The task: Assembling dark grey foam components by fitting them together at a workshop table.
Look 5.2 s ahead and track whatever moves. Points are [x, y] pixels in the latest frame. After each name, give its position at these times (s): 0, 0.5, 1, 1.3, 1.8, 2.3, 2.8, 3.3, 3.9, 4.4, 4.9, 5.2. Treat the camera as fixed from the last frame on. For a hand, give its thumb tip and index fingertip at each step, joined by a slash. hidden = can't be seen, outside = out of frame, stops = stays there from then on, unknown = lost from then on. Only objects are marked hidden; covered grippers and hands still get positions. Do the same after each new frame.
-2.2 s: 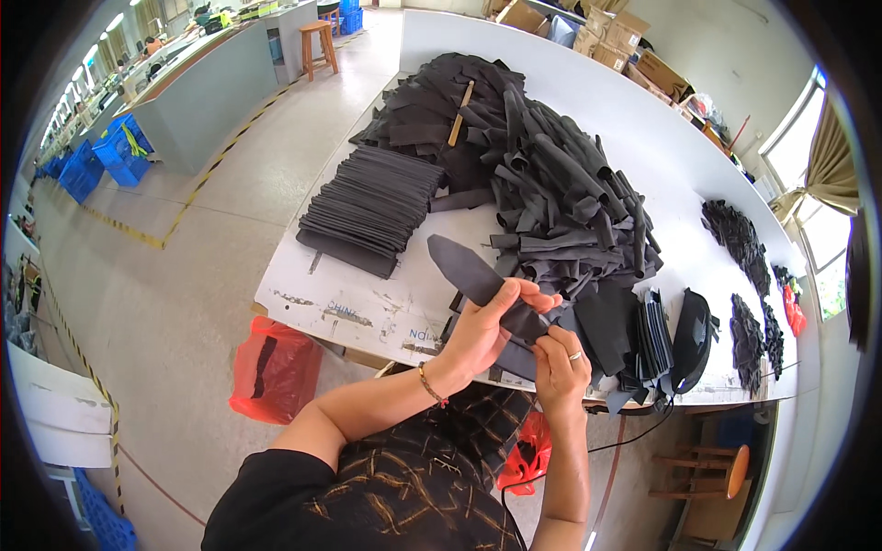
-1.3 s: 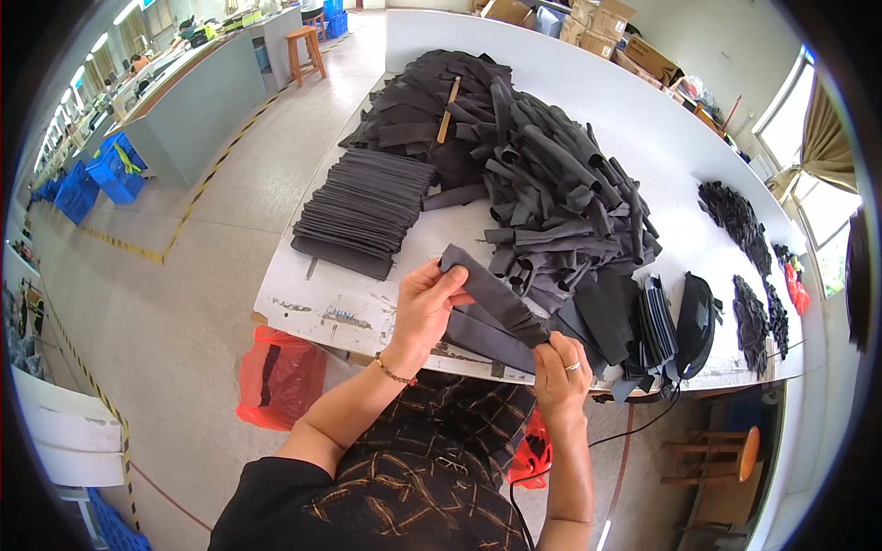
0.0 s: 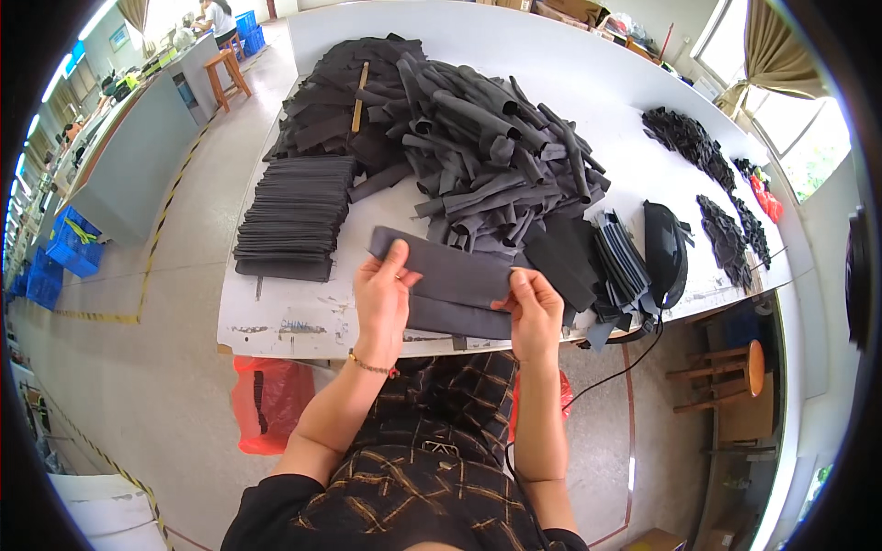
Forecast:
dark grey fabric sleeve: [446, 270] [412, 265] [404, 271] [425, 266] [448, 291] [439, 291] [439, 291] [439, 291] [439, 291] hidden hidden hidden
dark grey fabric sleeve: [380, 180] [380, 180] [380, 180] [380, 180] [380, 180] [392, 173] [363, 191] [404, 216] [421, 227] [380, 232] [388, 242] [381, 241]
black foam insert strip: hidden hidden hidden hidden hidden hidden hidden [486, 292] [473, 275] [457, 289] stops
left hand: [402, 242]/[408, 242] [423, 240]/[441, 232] [412, 241]/[439, 243] [440, 236]/[461, 233] [419, 274]/[419, 263] [378, 180]/[372, 177] [358, 195]/[378, 195] [413, 226]/[423, 208] [432, 237]/[439, 219] [439, 249]/[437, 212] [433, 248]/[456, 246] [437, 254]/[458, 250]
right hand: [520, 273]/[510, 272] [481, 288]/[487, 284] [484, 293]/[497, 288] [503, 268]/[496, 275] [511, 286]/[518, 290] [543, 277]/[557, 259] [568, 271]/[564, 257] [488, 311]/[498, 296] [488, 292]/[485, 264] [450, 299]/[465, 265] [463, 312]/[471, 297] [468, 313]/[471, 299]

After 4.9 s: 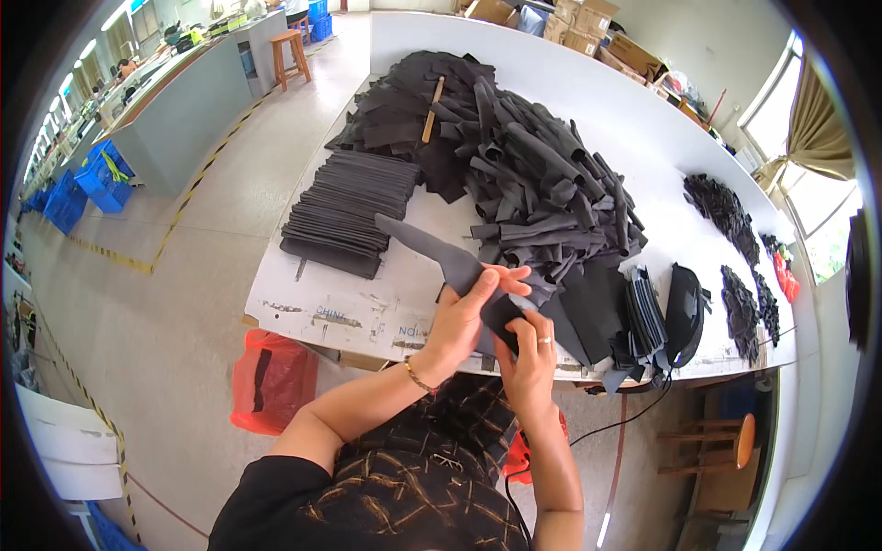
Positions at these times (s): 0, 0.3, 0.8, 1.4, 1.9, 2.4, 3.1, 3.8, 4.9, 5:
dark grey fabric sleeve: [444, 256] [438, 254] [450, 262] [453, 275] [453, 278] [464, 272] [500, 305] [504, 320] stops
dark grey fabric sleeve: hidden hidden hidden hidden hidden hidden hidden hidden [479, 232] [495, 216]
left hand: [490, 271]/[509, 273] [492, 277]/[510, 278] [472, 266]/[496, 267] [475, 284]/[500, 286] [478, 289]/[501, 289] [474, 274]/[502, 283] [438, 258]/[448, 259] [459, 222]/[457, 217] [465, 230]/[468, 198] [472, 239]/[474, 206]
right hand: [499, 336]/[512, 323] [503, 338]/[511, 325] [503, 341]/[510, 337] [502, 345]/[509, 338] [502, 341]/[506, 337] [499, 320]/[505, 320] [529, 325]/[535, 326] [577, 320]/[580, 318] [596, 305]/[605, 297] [585, 310]/[596, 306]

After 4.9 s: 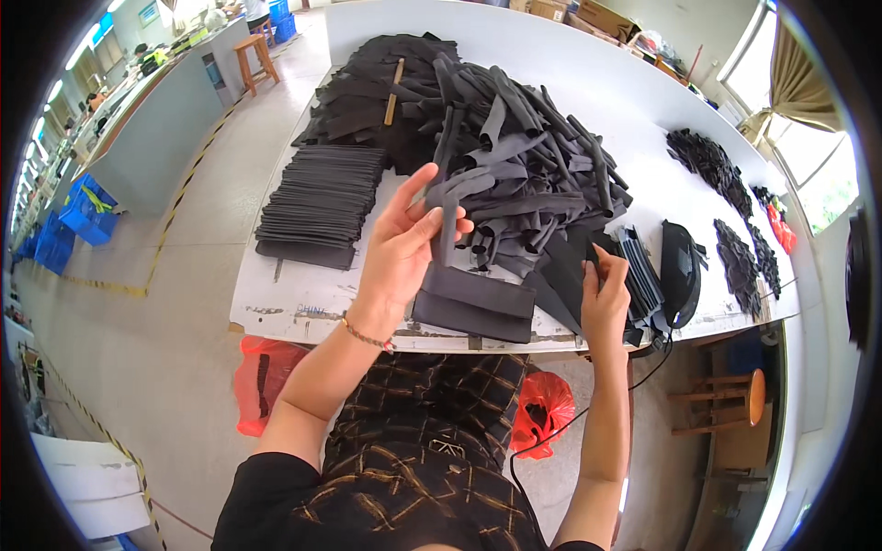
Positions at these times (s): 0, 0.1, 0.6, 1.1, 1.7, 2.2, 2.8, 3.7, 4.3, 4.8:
dark grey fabric sleeve: [449, 207] [464, 187] [402, 208] [423, 229] [424, 230] [412, 237] [421, 233] [433, 253] [455, 266] [459, 269]
black foam insert strip: hidden hidden [529, 298] [499, 289] [496, 286] [484, 297] [490, 283] hidden hidden hidden
left hand: [433, 205]/[434, 173] [441, 214]/[441, 180] [425, 228]/[437, 211] [441, 226]/[450, 228] [476, 263]/[463, 235] [470, 257]/[494, 256] [451, 231]/[480, 222] [449, 250]/[479, 239] [412, 241]/[423, 235] [415, 245]/[427, 232]
right hand: [586, 271]/[595, 261] [574, 277]/[584, 272] [518, 324]/[540, 303] [506, 312]/[510, 283] [493, 296]/[504, 264] [487, 309]/[495, 289] [495, 306]/[503, 295] [502, 310]/[506, 302] [512, 316]/[513, 308] [516, 317]/[516, 310]

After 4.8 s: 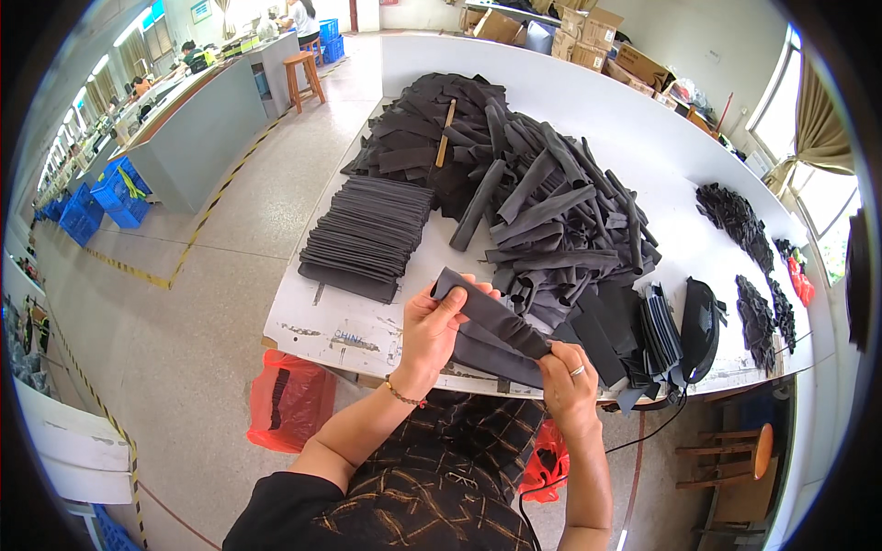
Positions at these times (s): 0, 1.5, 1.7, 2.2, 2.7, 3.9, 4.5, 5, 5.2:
dark grey fabric sleeve: [493, 314] [516, 320] [503, 313] [485, 311] [528, 321] [515, 338] stops
dark grey fabric sleeve: [477, 205] [477, 205] [477, 205] [477, 205] [477, 205] [484, 214] [460, 246] [466, 270] [471, 274]
black foam insert strip: hidden hidden hidden hidden hidden [586, 328] [587, 331] [546, 337] [538, 329]
left hand: [461, 290]/[472, 278] [464, 280]/[471, 278] [482, 284]/[492, 268] [482, 281]/[504, 284] [489, 281]/[494, 271] [473, 218]/[475, 217] [467, 252]/[467, 241] [473, 256]/[486, 264] [480, 263]/[494, 271]
right hand: [544, 364]/[546, 358] [542, 341]/[542, 342] [534, 341]/[537, 351] [532, 342]/[537, 349] [583, 331]/[577, 336] [591, 357]/[593, 349] [585, 346]/[601, 346] [533, 357]/[551, 334] [533, 349]/[547, 321]

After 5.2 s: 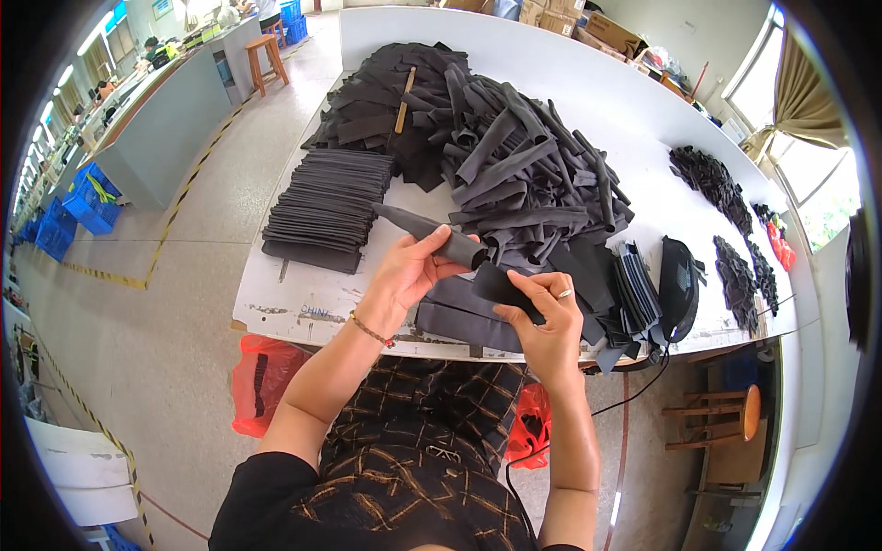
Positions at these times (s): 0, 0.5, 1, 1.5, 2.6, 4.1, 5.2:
dark grey fabric sleeve: [433, 236] [437, 237] [421, 247] [422, 245] [434, 263] [459, 273] [455, 278]
black foam insert strip: [506, 288] [509, 281] [489, 302] [487, 295] hidden hidden hidden
left hand: [442, 224]/[457, 231] [466, 243]/[474, 242] [482, 264]/[499, 268] [479, 262]/[500, 265] [465, 265]/[486, 264] [426, 248]/[445, 245] [450, 253]/[470, 249]
right hand: [502, 309]/[514, 279] [503, 297]/[511, 268] [483, 313]/[492, 298] [487, 308]/[493, 303] [500, 318]/[504, 315] [549, 301]/[547, 292] [494, 310]/[497, 316]

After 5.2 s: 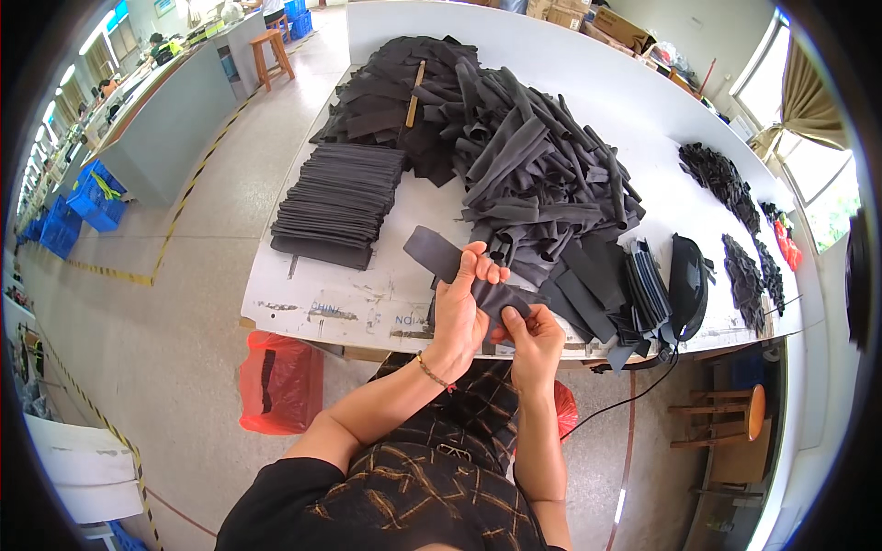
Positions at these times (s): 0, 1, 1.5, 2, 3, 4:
dark grey fabric sleeve: [469, 275] [485, 326] [483, 325] [483, 325] [483, 325] hidden
dark grey fabric sleeve: hidden [502, 161] [502, 161] [485, 159] [455, 222] [431, 220]
black foam insert strip: hidden hidden [578, 295] [571, 294] [512, 285] [496, 299]
left hand: [464, 250]/[483, 247] [441, 297]/[439, 289] [471, 163]/[470, 156] [473, 176]/[466, 174] [470, 221]/[478, 224] [489, 248]/[503, 256]
right hand: [507, 308]/[510, 313] [538, 331]/[541, 340] [583, 310]/[596, 297] [574, 316]/[577, 312] [523, 305]/[526, 280] [497, 313]/[507, 293]

